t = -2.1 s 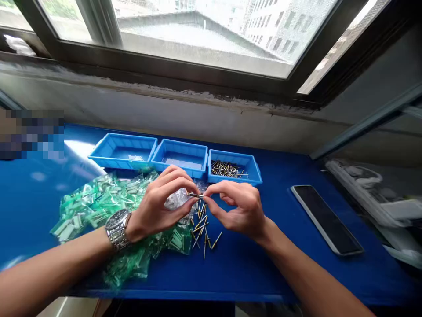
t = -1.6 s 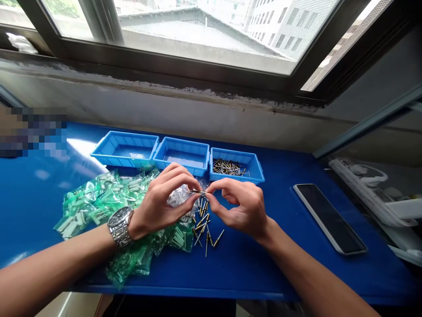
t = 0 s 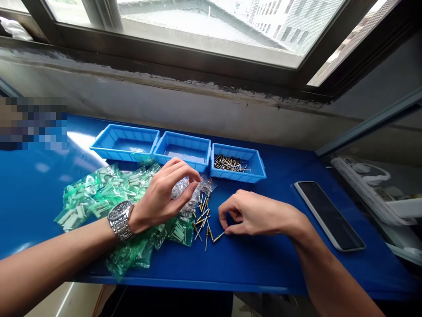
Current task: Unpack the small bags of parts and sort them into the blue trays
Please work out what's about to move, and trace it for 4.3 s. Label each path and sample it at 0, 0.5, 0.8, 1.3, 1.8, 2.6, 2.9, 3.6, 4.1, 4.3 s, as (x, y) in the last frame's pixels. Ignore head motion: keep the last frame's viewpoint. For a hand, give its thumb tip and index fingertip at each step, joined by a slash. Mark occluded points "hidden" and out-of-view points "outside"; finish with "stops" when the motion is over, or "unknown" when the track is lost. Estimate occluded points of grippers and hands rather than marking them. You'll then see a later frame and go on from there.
metal pin with dark and gold tip: (220, 236) (214, 203) (207, 192) (203, 192) stops
left hand: (197, 182)/(200, 185) (197, 185)/(202, 188) (204, 193)/(205, 187) (203, 192)/(204, 191) (202, 192)/(204, 191) (202, 189)/(203, 188) (202, 191)/(202, 190) stops
right hand: (228, 230)/(228, 234) (221, 206)/(224, 208) (213, 195)/(214, 196) (210, 194)/(210, 194) (209, 193)/(209, 193) (204, 193)/(204, 192) (208, 192)/(209, 192) (203, 194)/(201, 192) (205, 196)/(206, 195) (208, 192)/(209, 193)

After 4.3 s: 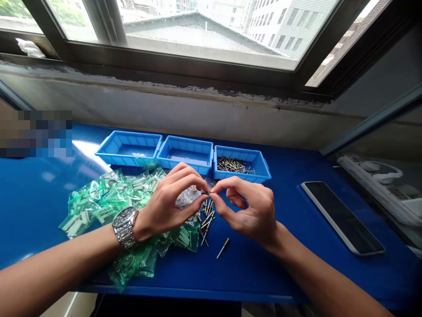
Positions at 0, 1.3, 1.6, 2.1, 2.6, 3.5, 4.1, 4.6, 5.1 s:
metal pin with dark and gold tip: (227, 217) (227, 217) (227, 217) (225, 214) (223, 208) (206, 189) stops
left hand: (208, 195)/(209, 193) (206, 190)/(209, 183) (203, 188)/(207, 180) (203, 189)/(207, 185) (203, 188)/(208, 189) stops
right hand: (212, 194)/(214, 195) (215, 190)/(212, 191) (246, 163)/(247, 160) (228, 215)/(229, 217) (231, 214)/(231, 216) (213, 193)/(212, 192) (212, 192)/(211, 192) (213, 191)/(213, 192) (209, 192)/(209, 191)

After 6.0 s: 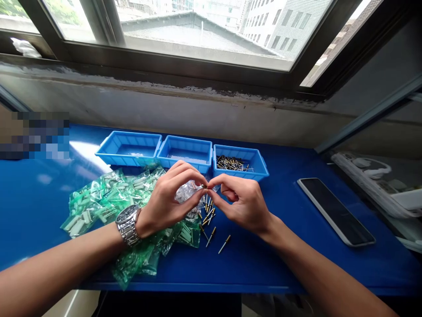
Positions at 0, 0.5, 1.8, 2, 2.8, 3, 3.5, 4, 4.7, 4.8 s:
metal pin with dark and gold tip: (225, 244) (225, 244) (223, 249) (219, 241) (207, 196) (210, 194) (206, 188) (207, 190) (210, 192) (208, 193)
left hand: (207, 189)/(207, 187) (208, 192)/(209, 190) (202, 186)/(202, 200) (202, 186)/(202, 199) (215, 203)/(210, 199) (214, 199)/(210, 198) (209, 189)/(207, 188) (210, 190)/(208, 187) (210, 194)/(210, 191) (211, 196)/(212, 195)
right hand: (207, 192)/(207, 191) (212, 192)/(215, 192) (225, 252)/(228, 250) (227, 243)/(228, 244) (206, 201)/(208, 197) (210, 196)/(212, 196) (216, 190)/(219, 192) (211, 195)/(212, 192) (212, 193)/(214, 194) (211, 196)/(213, 196)

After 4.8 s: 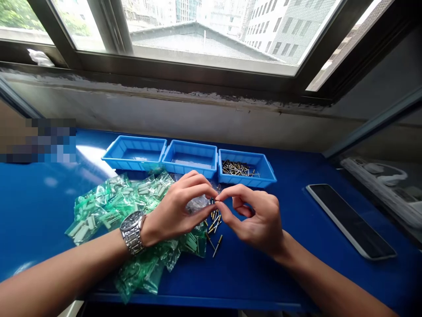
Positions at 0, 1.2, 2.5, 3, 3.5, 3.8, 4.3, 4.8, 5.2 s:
metal pin with dark and gold tip: (218, 246) (218, 246) (218, 246) (218, 246) (218, 245) (216, 239) (220, 207) (219, 198) (219, 199)
left hand: (218, 203)/(219, 202) (216, 200)/(218, 199) (213, 193)/(215, 189) (209, 189)/(215, 188) (208, 189)/(216, 189) (208, 191)/(216, 191) (211, 192)/(216, 195) (215, 197)/(214, 199) (215, 199)/(215, 200)
right hand: (219, 202)/(220, 203) (221, 199)/(221, 200) (218, 195)/(217, 195) (233, 183)/(235, 185) (224, 242)/(222, 237) (225, 237)/(229, 238) (223, 210)/(225, 211) (222, 203)/(222, 197) (220, 203)/(219, 199)

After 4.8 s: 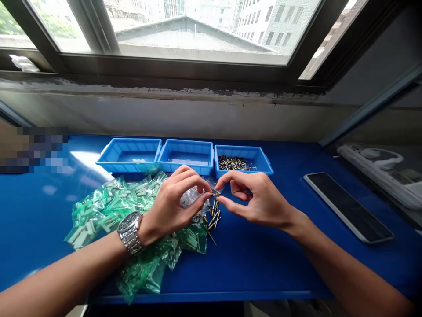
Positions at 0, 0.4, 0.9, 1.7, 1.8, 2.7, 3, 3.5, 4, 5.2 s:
metal pin with dark and gold tip: (216, 194) (215, 194) (215, 195) (217, 193) (217, 193) (216, 195) (212, 197) (216, 196) (213, 196) (237, 165)
left hand: (212, 192)/(211, 195) (212, 194)/(212, 195) (213, 193)/(211, 194) (213, 195)/(212, 196) (211, 193)/(210, 193) (213, 196)/(213, 196) (212, 196)/(212, 196) (214, 198)/(214, 199) (213, 196)/(213, 195) (205, 186)/(211, 186)
right hand: (220, 198)/(219, 192) (217, 198)/(216, 194) (217, 199)/(216, 196) (219, 197)/(219, 194) (219, 196)/(219, 192) (217, 198)/(218, 194) (214, 201)/(213, 196) (217, 200)/(217, 196) (216, 201)/(214, 196) (238, 165)/(241, 168)

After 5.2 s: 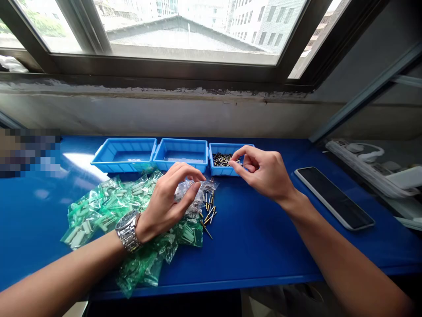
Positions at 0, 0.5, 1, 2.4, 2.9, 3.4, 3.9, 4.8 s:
metal pin with dark and gold tip: (212, 217) (212, 217) (214, 216) (209, 193) (206, 191) (208, 192) (205, 189) (207, 188)
left hand: (200, 182)/(205, 182) (200, 185)/(206, 188) (202, 186)/(207, 190) (209, 194)/(209, 194) (207, 191)/(205, 192) (210, 194)/(210, 194) (209, 191)/(207, 191) (207, 189)/(205, 188)
right hand: (231, 162)/(235, 164) (220, 216)/(219, 214) (219, 216)/(218, 214) (211, 195)/(212, 191) (209, 195)/(207, 191) (210, 196)/(211, 192) (207, 194)/(207, 191) (210, 192)/(211, 188)

